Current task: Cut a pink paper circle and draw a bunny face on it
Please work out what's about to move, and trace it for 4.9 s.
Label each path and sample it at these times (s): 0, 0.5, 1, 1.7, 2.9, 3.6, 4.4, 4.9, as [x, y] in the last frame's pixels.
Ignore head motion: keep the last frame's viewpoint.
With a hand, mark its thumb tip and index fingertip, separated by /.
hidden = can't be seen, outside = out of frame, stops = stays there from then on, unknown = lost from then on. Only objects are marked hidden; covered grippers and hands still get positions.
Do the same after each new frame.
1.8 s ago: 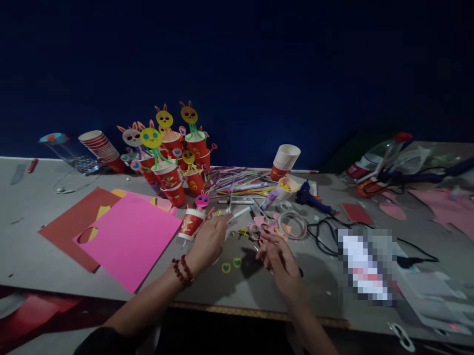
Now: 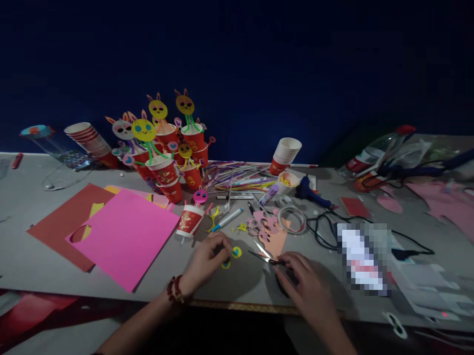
black-handled scissors: [274, 263] [279, 270] [284, 275] [250, 269] [248, 269] [249, 270] [260, 271] [257, 270]
small yellow paper circle with blue heart: [236, 252] [240, 247] [236, 239] [239, 239] [240, 239] [239, 239] [238, 240] [232, 245]
left hand: [231, 246]/[230, 255] [234, 243]/[231, 250] [232, 235]/[230, 244] [235, 236]/[234, 245] [234, 237]/[235, 243] [235, 238]/[235, 245] [233, 235]/[233, 244] [227, 239]/[225, 248]
right hand: [279, 267]/[277, 261] [292, 281]/[288, 277] [282, 282]/[284, 285] [249, 280]/[250, 280] [247, 277]/[249, 279] [248, 277]/[251, 281] [255, 280]/[260, 283] [271, 281]/[270, 270]

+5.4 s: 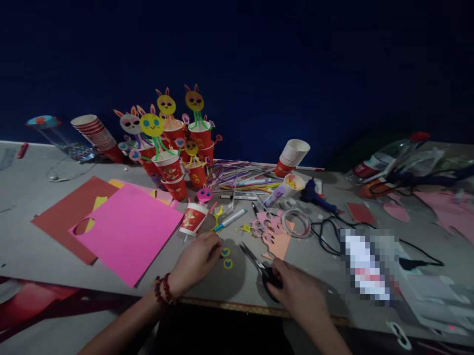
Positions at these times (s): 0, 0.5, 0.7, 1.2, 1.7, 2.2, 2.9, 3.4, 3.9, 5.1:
black-handled scissors: [262, 269] [264, 272] [266, 271] [267, 276] [275, 274] [269, 277] stops
roll of white tape: [295, 223] [295, 223] [295, 223] [295, 223] [295, 223] [298, 223] [302, 228] [242, 248] [238, 238] [237, 238]
left hand: [220, 246]/[222, 252] [218, 247]/[219, 252] [218, 246]/[218, 250] [216, 245]/[217, 248] [223, 246]/[227, 246] [221, 252]/[223, 258] [213, 243]/[221, 240] [235, 257]/[235, 262] [239, 255]/[245, 253] [238, 250]/[239, 254]
right hand: [271, 279]/[272, 276] [273, 283]/[273, 278] [273, 282]/[272, 277] [276, 284]/[270, 275] [269, 277]/[267, 273] [296, 232]/[293, 229] [303, 245]/[300, 240] [267, 254]/[262, 246] [253, 257]/[254, 262] [251, 259]/[248, 263]

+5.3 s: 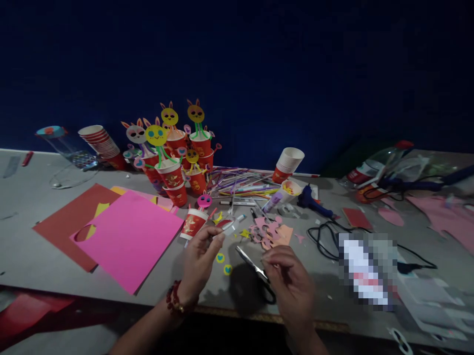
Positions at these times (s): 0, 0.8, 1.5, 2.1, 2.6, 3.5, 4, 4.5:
roll of white tape: [224, 227] [240, 236] stops
small yellow paper circle with blue heart: [220, 257] [225, 265] [229, 270] [237, 259] [242, 260] stops
left hand: [221, 234]/[223, 236] [225, 273]/[227, 263] [224, 271]/[230, 271] [235, 265]/[238, 259] [241, 268]/[244, 253] [239, 268]/[242, 253] [236, 264]/[238, 250] [239, 267]/[240, 251]
right hand: [265, 259]/[264, 261] [258, 271]/[257, 275] [242, 276]/[234, 255] [244, 263]/[246, 239] [251, 262]/[252, 268] [253, 270]/[242, 258] [254, 270]/[251, 248] [253, 266]/[246, 261]

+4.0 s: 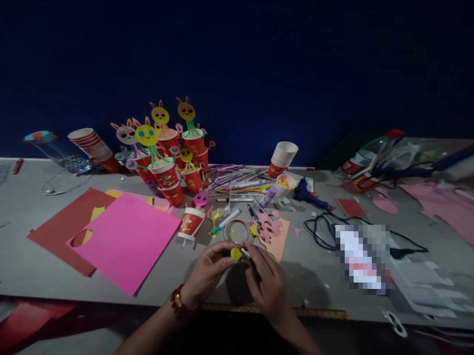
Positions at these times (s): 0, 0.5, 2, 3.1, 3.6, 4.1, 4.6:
small yellow paper circle with blue heart: [236, 254] [237, 256] [235, 253] [220, 256] [222, 255] hidden hidden
left hand: [233, 261]/[234, 246] [236, 263]/[237, 248] [238, 254]/[237, 251] [222, 259]/[226, 254] [221, 257]/[229, 247] [238, 248]/[239, 242] [238, 246]/[240, 244]
right hand: [252, 266]/[247, 244] [250, 261]/[242, 257] [244, 259]/[242, 255] [244, 267]/[240, 272] [253, 251]/[244, 246] [251, 244]/[247, 245] [252, 243]/[249, 240]

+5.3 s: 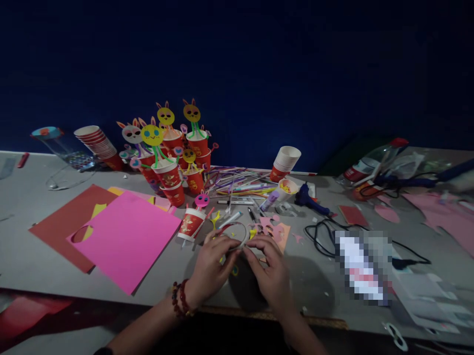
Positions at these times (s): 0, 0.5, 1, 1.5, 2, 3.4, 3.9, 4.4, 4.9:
roll of white tape: [233, 237] [234, 238] [238, 242] [254, 262] [305, 265] stops
small yellow paper circle with blue heart: [235, 270] [235, 270] [235, 270] [235, 270] [235, 270] [236, 272] [228, 266] [232, 258] [234, 256]
left hand: [236, 250]/[242, 249] [235, 251]/[241, 250] [233, 245]/[235, 250] [244, 266]/[253, 253] [215, 263]/[223, 255] [212, 276]/[217, 269] [220, 262]/[218, 263] [230, 254]/[228, 256] [233, 255]/[230, 256]
right hand: [249, 247]/[248, 247] [244, 252]/[243, 251] [251, 254]/[249, 258] [267, 269]/[264, 248] [299, 270]/[304, 254] [231, 272]/[225, 257] [238, 270]/[233, 266] [240, 262]/[237, 264] [239, 259]/[237, 264]

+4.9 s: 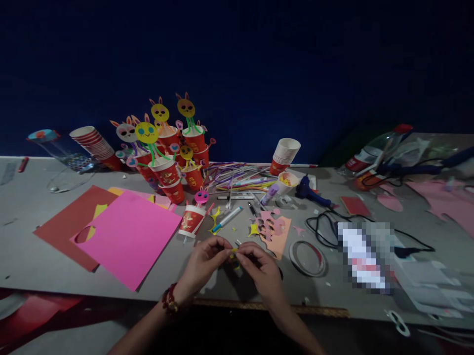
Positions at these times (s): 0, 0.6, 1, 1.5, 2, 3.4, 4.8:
small yellow paper circle with blue heart: [234, 250] [233, 250] [235, 253] [235, 260] [238, 253] [237, 261] [237, 251]
left hand: [233, 249]/[230, 251] [234, 251]/[231, 249] [235, 255]/[231, 251] [236, 257]/[232, 255] [234, 252]/[231, 258] [239, 263]/[239, 268] [235, 255]/[232, 261]
right hand: [240, 253]/[238, 258] [239, 256]/[238, 249] [242, 255]/[239, 248] [245, 261]/[237, 261] [241, 257]/[243, 261] [240, 260]/[241, 261] [241, 251]/[244, 260]

